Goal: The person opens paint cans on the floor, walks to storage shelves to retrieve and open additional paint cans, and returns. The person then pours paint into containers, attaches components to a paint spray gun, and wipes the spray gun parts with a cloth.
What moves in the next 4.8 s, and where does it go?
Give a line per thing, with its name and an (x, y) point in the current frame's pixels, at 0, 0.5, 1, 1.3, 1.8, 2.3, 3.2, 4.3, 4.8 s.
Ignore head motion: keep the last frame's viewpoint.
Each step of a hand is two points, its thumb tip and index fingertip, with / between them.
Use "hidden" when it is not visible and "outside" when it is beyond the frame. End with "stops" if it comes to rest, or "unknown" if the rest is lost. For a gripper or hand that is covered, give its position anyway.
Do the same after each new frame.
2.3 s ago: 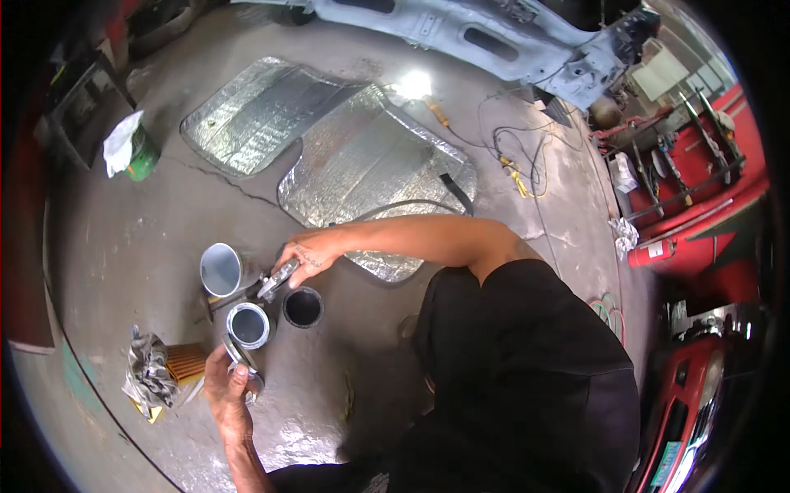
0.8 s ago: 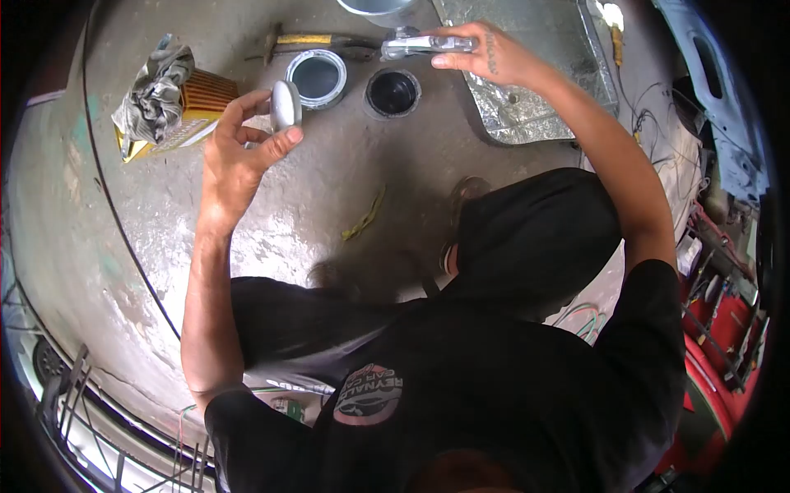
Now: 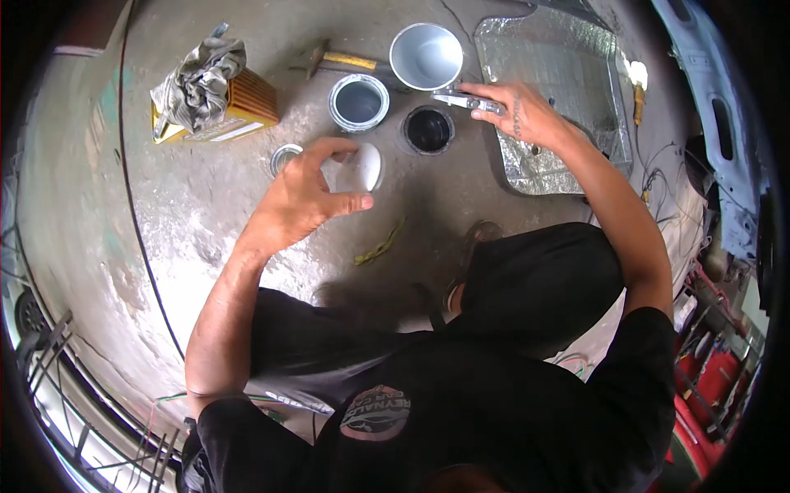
round white lid: (359, 170) (368, 198) (384, 205) (446, 264) (438, 272) (411, 252) (400, 245) (396, 233) (395, 233)
left hand: (372, 205)/(353, 153) (376, 233)/(365, 172) (381, 241)/(382, 178) (416, 308)/(435, 253) (400, 302)/(426, 242) (393, 278)/(415, 234) (386, 277)/(402, 226) (384, 268)/(395, 216) (386, 266)/(393, 221)

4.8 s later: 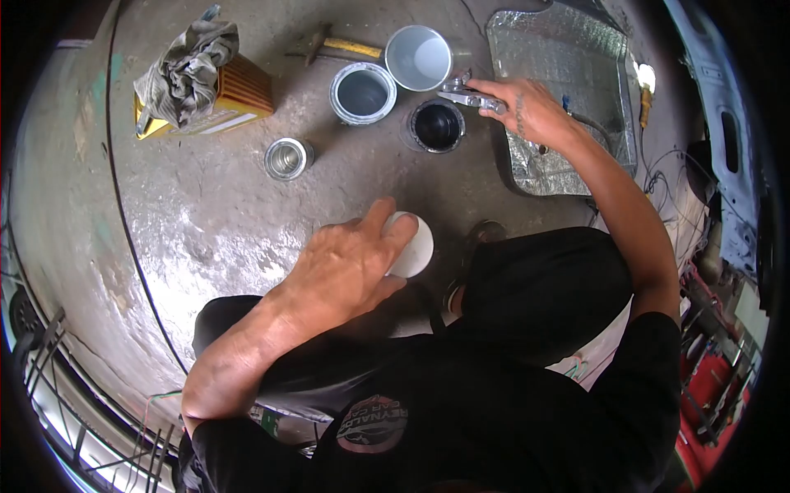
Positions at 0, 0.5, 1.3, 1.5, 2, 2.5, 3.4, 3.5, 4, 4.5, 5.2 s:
metal paint spray gun with cup: (444, 83) (441, 78) (437, 77) (434, 77) (430, 64) (436, 63) (434, 75) (430, 72) (419, 54) (416, 49) (435, 33)
round white lid: (405, 244) (411, 250) (390, 256) (391, 259) (404, 256) (411, 264) (383, 268) (382, 271) (378, 278) stops
left hand: (393, 278)/(403, 231) (396, 283)/(406, 239) (381, 285)/(391, 238) (379, 295)/(390, 244) (389, 286)/(401, 226) (388, 290)/(404, 231) (378, 292)/(388, 246) (378, 293)/(387, 248) (375, 298)/(386, 252) (372, 295)/(383, 254) (370, 293)/(382, 253)
right hand: (488, 111)/(472, 83) (486, 119)/(469, 94) (493, 113)/(468, 83) (484, 121)/(468, 92) (481, 108)/(465, 80) (481, 113)/(468, 85) (485, 95)/(476, 91) (482, 96)/(475, 94) (484, 77)/(478, 73) (495, 73)/(488, 71) (527, 58)/(523, 52)

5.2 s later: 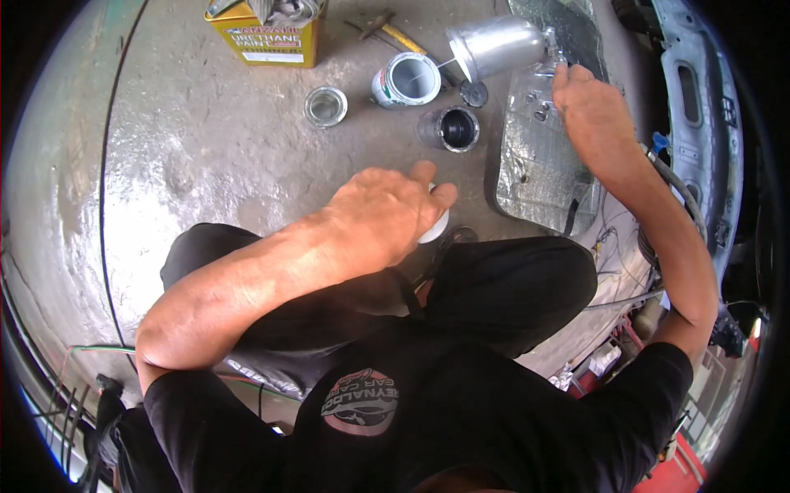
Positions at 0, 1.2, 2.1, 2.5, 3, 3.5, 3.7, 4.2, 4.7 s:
metal paint spray gun with cup: (516, 58) (469, 72) (464, 78) (459, 74) (486, 61) (503, 55) (504, 50) (476, 16) (450, 27)
round white lid: (430, 216) (412, 199) (409, 193) (403, 167) (379, 153) stops
gray cloth rag: (281, 10) (281, 10) (281, 10) (281, 10) (281, 10) outside outside outside outside
left hand: (407, 236)/(435, 198) (399, 219)/(417, 176) (394, 215)/(414, 169) (395, 190)/(402, 149) (377, 176)/(376, 144) outside outside outside outside
right hand: (571, 98)/(568, 93) (513, 104)/(506, 102) (505, 107)/(495, 94) (492, 108)/(488, 90) (507, 103)/(504, 91) (514, 100)/(510, 100) (510, 95)/(509, 100) (478, 76)/(470, 66) (469, 79)/(469, 68)

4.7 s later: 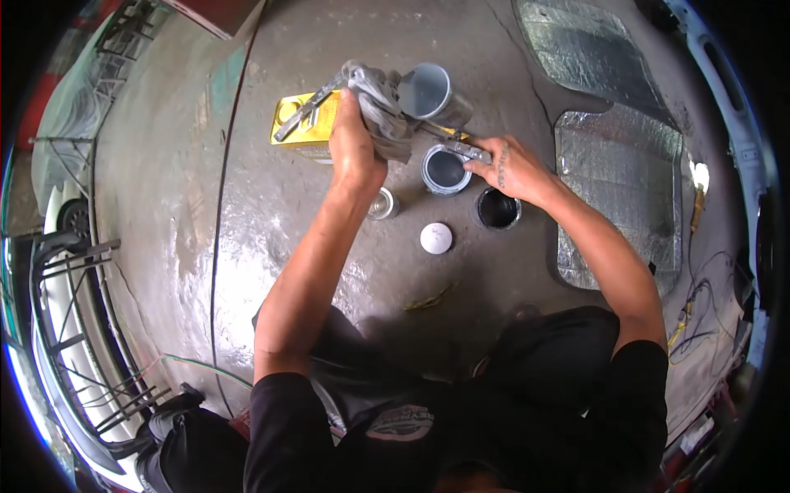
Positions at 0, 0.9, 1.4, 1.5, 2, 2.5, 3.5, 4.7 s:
metal paint spray gun with cup: (442, 120) (443, 140) (445, 136) (447, 137) (446, 146) (448, 128) (533, 119) (536, 120)
gray cloth rag: (380, 108) (397, 103) (400, 98) (403, 102) (398, 110) (400, 135) (383, 155) (339, 199)
flat metal stirring blade: (306, 111) (306, 111) (306, 111) (306, 111) (306, 111) (306, 111) (306, 111) (325, 92)
left hand: (347, 91)/(369, 85) (409, 118)/(393, 120) (413, 112)/(396, 114) (419, 119)/(402, 118) (407, 119)/(402, 121) (379, 102)/(395, 103) (369, 135)/(374, 131) (302, 116)/(304, 106)
right hand: (468, 164)/(473, 152) (475, 176)/(471, 156) (469, 176)/(472, 161) (471, 178)/(474, 160) (470, 185)/(476, 174) (470, 172)/(471, 151) (530, 136)/(532, 141) (489, 163)/(491, 149)

